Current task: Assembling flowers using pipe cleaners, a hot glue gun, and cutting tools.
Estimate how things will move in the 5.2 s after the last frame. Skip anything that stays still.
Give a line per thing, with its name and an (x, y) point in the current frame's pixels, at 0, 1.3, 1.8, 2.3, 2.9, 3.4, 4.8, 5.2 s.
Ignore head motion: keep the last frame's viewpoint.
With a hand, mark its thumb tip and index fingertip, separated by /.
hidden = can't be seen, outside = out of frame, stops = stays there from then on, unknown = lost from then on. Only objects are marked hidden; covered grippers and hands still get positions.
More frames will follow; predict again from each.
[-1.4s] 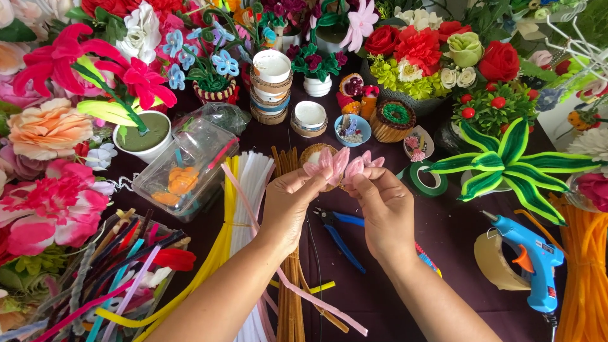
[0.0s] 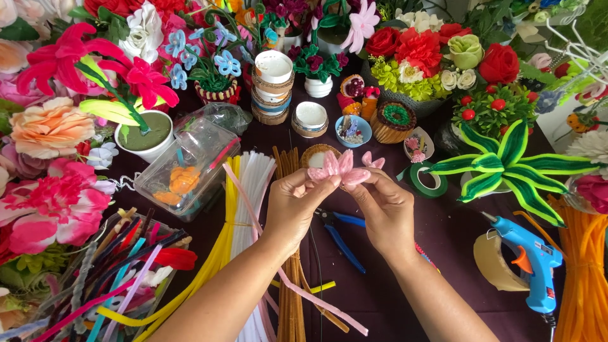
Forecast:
pink pipe cleaner flower: (337, 170) (338, 172) (342, 175) (332, 165) (350, 169) (350, 171) (349, 195) (335, 175)
left hand: (347, 178)/(341, 179) (344, 181)/(342, 179) (357, 181)/(354, 177) (343, 172)/(343, 166) (350, 191)/(348, 180) (344, 187)/(349, 179) (347, 201)/(345, 190) (341, 194)/(337, 188)
right hand: (347, 183)/(347, 179) (346, 185)/(360, 170) (350, 189)/(369, 173) (359, 177)/(369, 157) (348, 182)/(354, 183) (352, 179)/(350, 186) (352, 196)/(360, 196) (360, 189)/(366, 183)

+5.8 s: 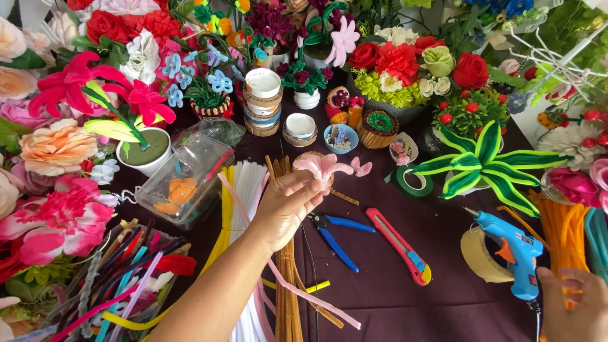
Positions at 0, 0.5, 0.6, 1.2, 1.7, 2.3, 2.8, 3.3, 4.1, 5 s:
pink pipe cleaner flower: (322, 168) (323, 170) (323, 170) (328, 172) (327, 172) (328, 172) (328, 172) (329, 172) (331, 173) (334, 174)
blue hot glue gun: (515, 247) (516, 245) (520, 243) (454, 214) (382, 221) (374, 220) (375, 222) (380, 218) (379, 223) (376, 222)
right hand: (542, 268)/(563, 274) (521, 260)/(529, 269) (528, 263)/(529, 278) (448, 246)/(439, 226) (383, 252)/(403, 222) (374, 249)/(390, 220) (376, 250)/(392, 221) (380, 248)/(398, 218) (379, 252)/(396, 224) (377, 250)/(393, 221)

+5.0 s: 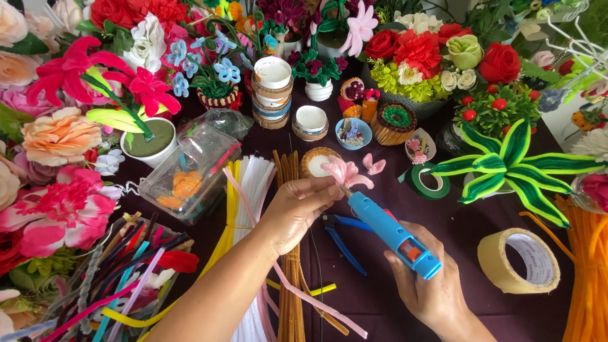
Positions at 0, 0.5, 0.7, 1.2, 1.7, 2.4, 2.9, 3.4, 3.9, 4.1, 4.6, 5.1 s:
pink pipe cleaner flower: (346, 175) (345, 175) (346, 174) (346, 174) (341, 172) (338, 171) (331, 162) stops
blue hot glue gun: (391, 234) (393, 235) (393, 233) (393, 237) (473, 245) (549, 263) stops
pink pipe cleaner petal: (378, 167) (378, 167) (378, 167) (378, 167) (378, 167) (378, 167) (377, 174) (376, 180) (370, 173) (372, 169) (374, 191) (366, 173)
pink pipe cleaner petal: (368, 162) (368, 162) (368, 162) (368, 162) (368, 162) (368, 162) (368, 162) (376, 169) (377, 175) (377, 177) (367, 179) (367, 179)
left hand: (334, 192)/(341, 182) (335, 193)/(338, 179) (335, 192)/(340, 181) (334, 193)/(338, 180) (333, 191)/(338, 177) (326, 190)/(330, 178) (322, 180)/(324, 168) stops
right hand: (389, 257)/(408, 228) (390, 259)/(410, 230) (390, 258)/(411, 229) (390, 263)/(409, 234) (477, 271)/(474, 258) (552, 268)/(568, 292) (381, 165)/(379, 162) (390, 181)/(375, 179) (366, 172)/(372, 175) (374, 182)/(377, 184) (387, 184)/(388, 184) (375, 185)/(370, 181)

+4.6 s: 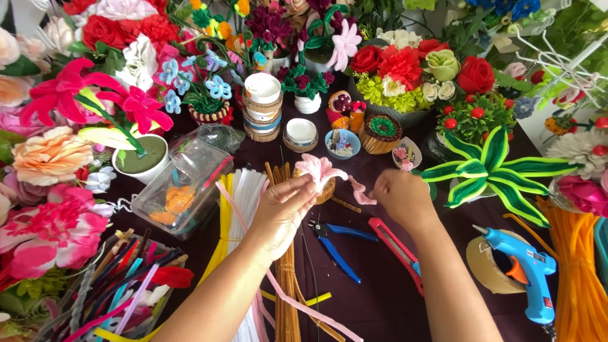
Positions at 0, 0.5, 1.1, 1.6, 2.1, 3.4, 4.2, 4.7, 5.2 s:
pink pipe cleaner flower: (319, 171) (321, 171) (320, 171) (321, 175) (321, 175) (318, 169) (328, 177) (322, 179) (322, 191)
pink pipe cleaner petal: (365, 199) (356, 182) (344, 193) (328, 186) (327, 184) hidden hidden hidden hidden
left hand: (315, 188)/(316, 176) (316, 188)/(317, 176) (318, 187)/(318, 174) (320, 188)/(322, 175) (323, 187)/(325, 173) (315, 181)/(317, 167) (327, 195)/(325, 180) (315, 191)/(314, 180) (319, 195)/(320, 191)
right hand: (377, 191)/(378, 192) (365, 192)/(360, 189) (347, 189)/(351, 178) (334, 179)/(339, 187) (337, 176)/(335, 184) (328, 190)/(341, 167) (341, 181)/(341, 184) (340, 190)/(341, 173) (338, 187)/(335, 184)

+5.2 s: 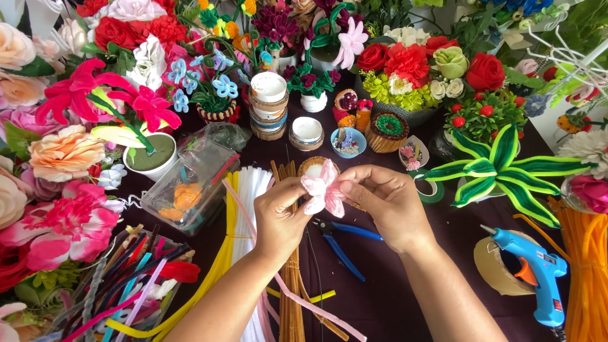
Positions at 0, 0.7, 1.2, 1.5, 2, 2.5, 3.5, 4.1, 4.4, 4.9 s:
pink pipe cleaner flower: (325, 189) (323, 191) (313, 185) (309, 185) (313, 190) (315, 189) (316, 177) (319, 172) (325, 180) (335, 191)
left hand: (322, 193)/(323, 189) (317, 191)/(319, 184) (310, 188)/(311, 183) (305, 186)/(308, 182) (307, 188)/(313, 182) (304, 187)/(311, 182) (338, 198)/(329, 184) (326, 180)/(332, 173) (323, 188)/(329, 186) (325, 192)/(332, 190)
right hand: (341, 185)/(337, 182) (342, 184)/(344, 170) (323, 195)/(320, 204) (321, 198)/(321, 197) (322, 193)/(322, 205) (329, 188)/(329, 173) (330, 178)/(328, 174) (327, 183)/(332, 178) (332, 188)/(334, 182) (335, 192)/(339, 193)

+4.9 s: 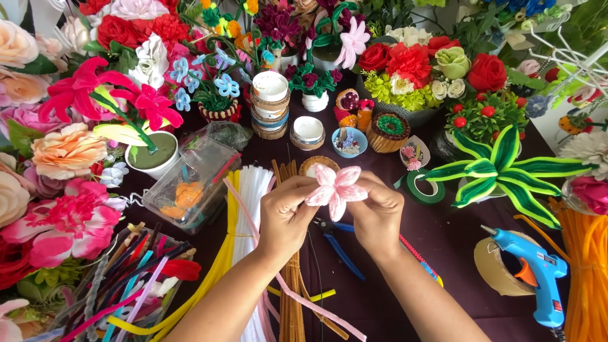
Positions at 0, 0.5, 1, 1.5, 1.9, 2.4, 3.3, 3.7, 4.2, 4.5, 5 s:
pink pipe cleaner flower: (335, 190) (337, 185) (333, 197) (317, 184) (333, 195) (331, 194) (319, 183) (313, 177) (328, 190) (341, 207) (323, 176)
left hand: (325, 191)/(332, 189) (324, 193)/(331, 193) (330, 197)/(330, 194) (312, 186)/(315, 195) (316, 194)/(328, 194) (317, 192)/(325, 194) (307, 186)/(312, 188) (301, 180)/(306, 180) (316, 191)/(323, 191) (332, 202)/(335, 203) (321, 193)/(317, 187)
right hand: (335, 191)/(340, 192) (340, 190)/(346, 183) (335, 196)/(340, 200) (330, 194)/(324, 193) (346, 181)/(344, 168) (348, 172)/(342, 174) (333, 186)/(329, 195) (329, 198)/(326, 195) (353, 168)/(343, 170) (339, 180)/(335, 193) (322, 186)/(319, 183)

